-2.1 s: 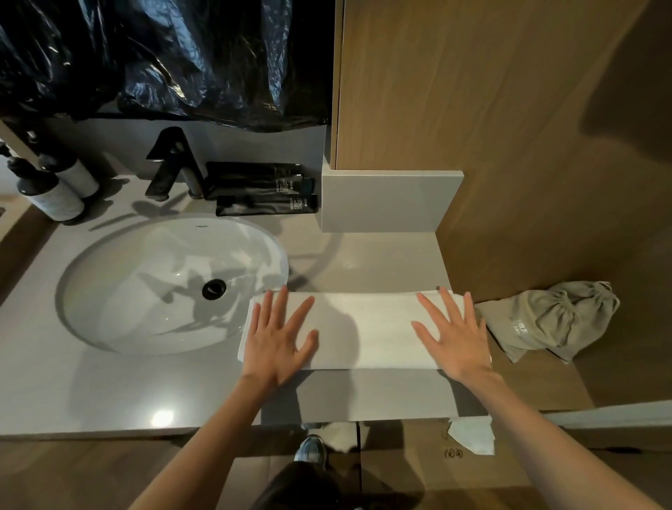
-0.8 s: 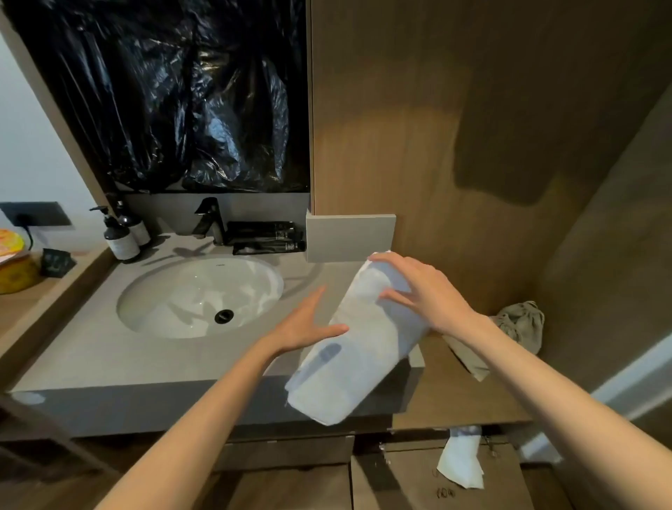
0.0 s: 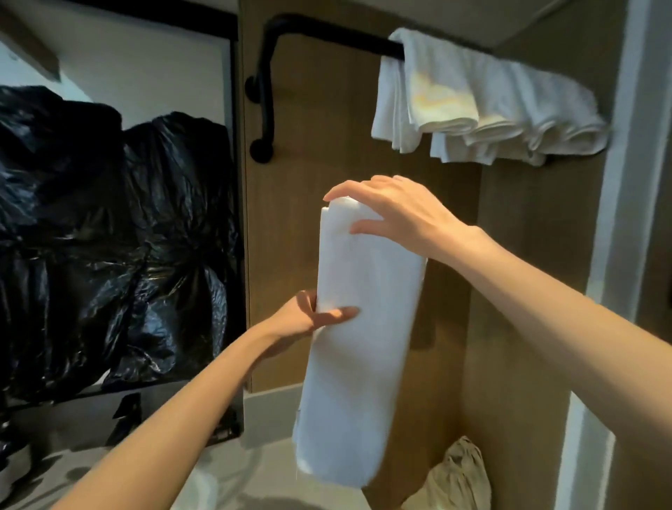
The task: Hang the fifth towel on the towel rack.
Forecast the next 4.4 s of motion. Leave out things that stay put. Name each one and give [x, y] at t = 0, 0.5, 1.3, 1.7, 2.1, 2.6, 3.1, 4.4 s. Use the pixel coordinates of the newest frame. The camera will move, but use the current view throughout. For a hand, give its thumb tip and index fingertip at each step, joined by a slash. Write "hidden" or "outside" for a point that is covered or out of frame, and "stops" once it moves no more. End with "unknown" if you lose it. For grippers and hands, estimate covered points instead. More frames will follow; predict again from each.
white towel: [357, 342] [360, 203] [366, 65] [356, 63] [357, 95] [353, 90] [360, 68] [363, 73]
left hand: [353, 311]/[353, 300] [370, 151]/[355, 156] [367, 13]/outside [356, 70]/[332, 53] [355, 53]/[334, 42] [318, 65]/[287, 48] [329, 88]/[313, 57] [348, 98]/[334, 88]
right hand: [349, 225]/[332, 190] [384, 86]/[382, 37] outside outside [353, 18]/[350, 13] [355, 22]/[345, 8] [340, 130]/[329, 84] [362, 128]/[364, 80]

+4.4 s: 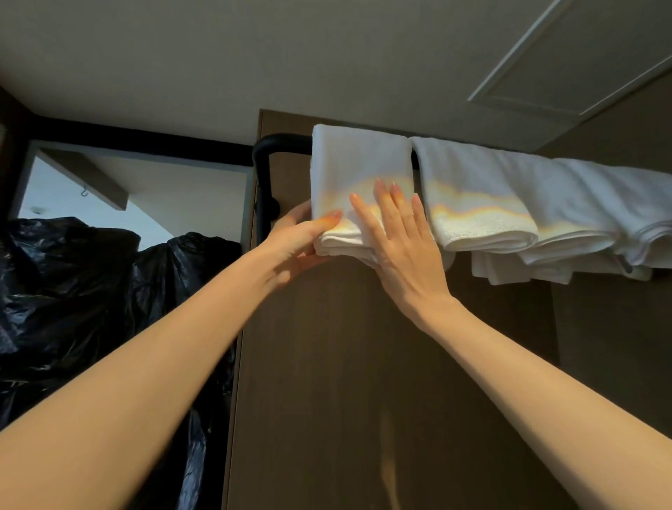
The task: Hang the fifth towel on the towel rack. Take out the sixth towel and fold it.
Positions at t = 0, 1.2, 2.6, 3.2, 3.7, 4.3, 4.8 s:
left hand: [343, 214]/[331, 203] [313, 293]/[306, 248] outside outside outside unknown
right hand: [368, 246]/[362, 192] [389, 341]/[375, 270] outside unknown

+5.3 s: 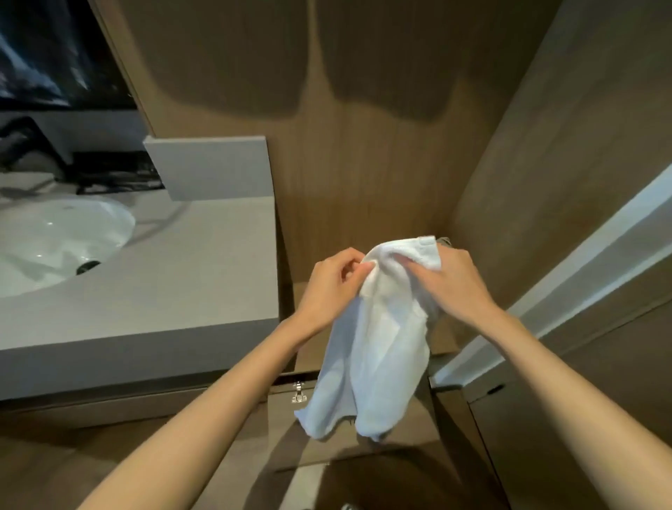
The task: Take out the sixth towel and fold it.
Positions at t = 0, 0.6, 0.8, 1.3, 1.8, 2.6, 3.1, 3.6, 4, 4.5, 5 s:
white towel with small label: [376, 342] [387, 221] [374, 224] [384, 292] [242, 304] [44, 297] [109, 198] [129, 174] [149, 194] [111, 188] [77, 236]
left hand: [373, 263]/[372, 274] [373, 259]/[341, 225] [319, 244]/[318, 235] [264, 240]/[268, 252] [162, 121]/[164, 128] outside [131, 246]/[105, 208] [193, 197]/[180, 193] [129, 137]/[130, 144] [94, 103]/[102, 89] [95, 143]/[104, 144]
right hand: [401, 250]/[387, 248] outside [411, 12]/outside [439, 98]/[437, 93] [259, 193]/[266, 194] [18, 131]/[42, 129] [121, 80]/[132, 93] [165, 83]/[173, 82] [192, 83]/[203, 92] [117, 59]/[129, 67] [81, 116]/[90, 128]

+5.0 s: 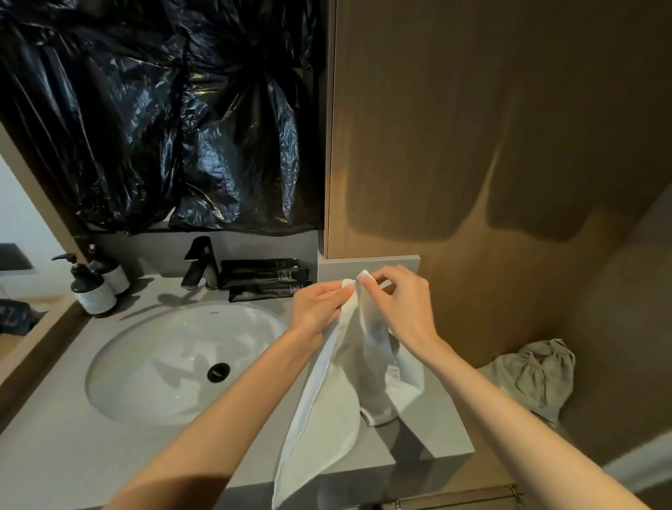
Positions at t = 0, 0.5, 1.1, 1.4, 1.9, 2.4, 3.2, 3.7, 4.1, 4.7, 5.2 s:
white towel with small label: [349, 384] [349, 391] [361, 390] [363, 395] [418, 377] [502, 433] outside [360, 503] [345, 435] [351, 406] [352, 392]
left hand: [352, 289]/[348, 287] [356, 283]/[349, 283] [352, 301]/[373, 268] [359, 290]/[385, 266] [394, 312]/[392, 286] [347, 385]/[340, 370] [227, 509]/outside [216, 401]/[228, 397] [247, 338]/[262, 324] [278, 315]/[282, 310] [275, 312]/[285, 303]
right hand: [361, 273]/[361, 281] [360, 276]/[357, 278] [377, 277]/[370, 272] [386, 264]/[383, 270] [476, 245]/[468, 233] [623, 278]/[603, 266] [601, 466]/[579, 463] [485, 389]/[479, 386] [454, 343]/[452, 340] [427, 311]/[428, 313] [414, 305]/[414, 308]

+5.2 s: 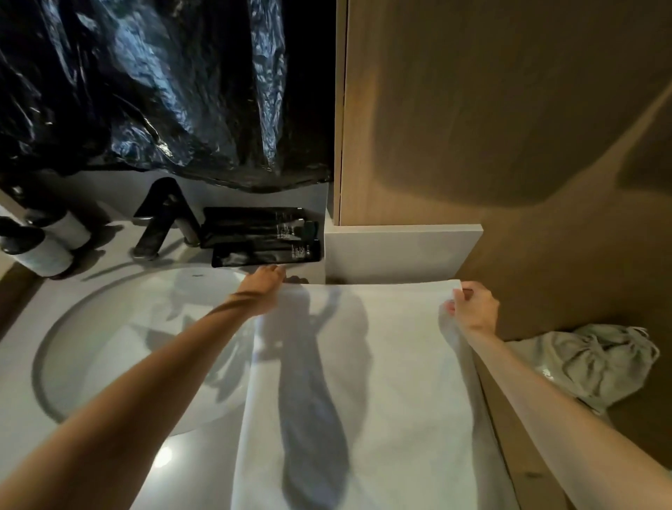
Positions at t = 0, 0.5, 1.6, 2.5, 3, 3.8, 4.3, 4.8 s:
left hand: [268, 288]/[282, 273] [349, 319]/[345, 300] [342, 357]/[340, 325] [328, 451]/[324, 405] [317, 455]/[318, 405] [337, 474]/[337, 418] [306, 492]/[315, 442] [296, 435]/[305, 411]
right hand: [458, 290]/[458, 291] [367, 306]/[363, 287] [377, 355]/[376, 327] [372, 461]/[370, 413] [498, 494]/[511, 459] [399, 483]/[392, 439] [433, 472]/[431, 424] [399, 432]/[396, 396]

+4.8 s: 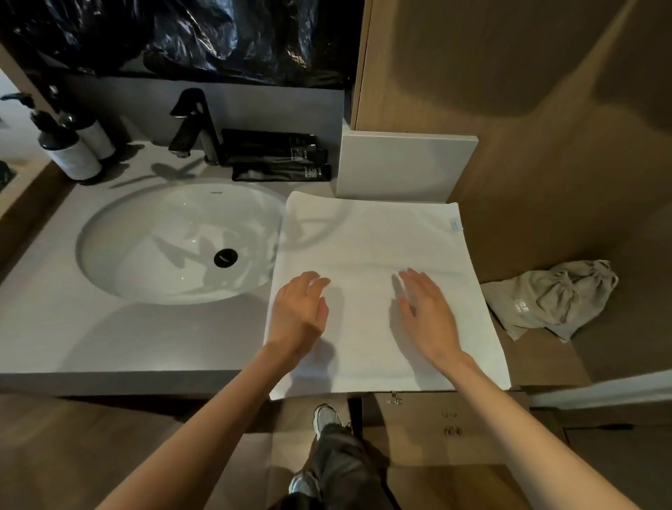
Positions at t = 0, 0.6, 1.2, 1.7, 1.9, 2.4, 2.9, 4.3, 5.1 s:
white towel with small label: [376, 289] [376, 289] [376, 289] [376, 296] [371, 301] [370, 292] [377, 287] [417, 330] [417, 339]
left hand: [317, 298]/[323, 284] [345, 267]/[345, 243] [317, 285]/[320, 261] [284, 354]/[302, 326] [268, 367]/[301, 353] [252, 303]/[297, 276] [266, 302]/[296, 283] [287, 391]/[314, 358] [308, 357]/[288, 363]
right hand: [402, 295]/[400, 272] [415, 259]/[417, 237] [424, 282]/[417, 262] [418, 347]/[409, 317] [427, 334]/[410, 308] [334, 363]/[334, 338] [305, 376]/[333, 335] [548, 417]/[518, 390] [547, 347]/[540, 341]

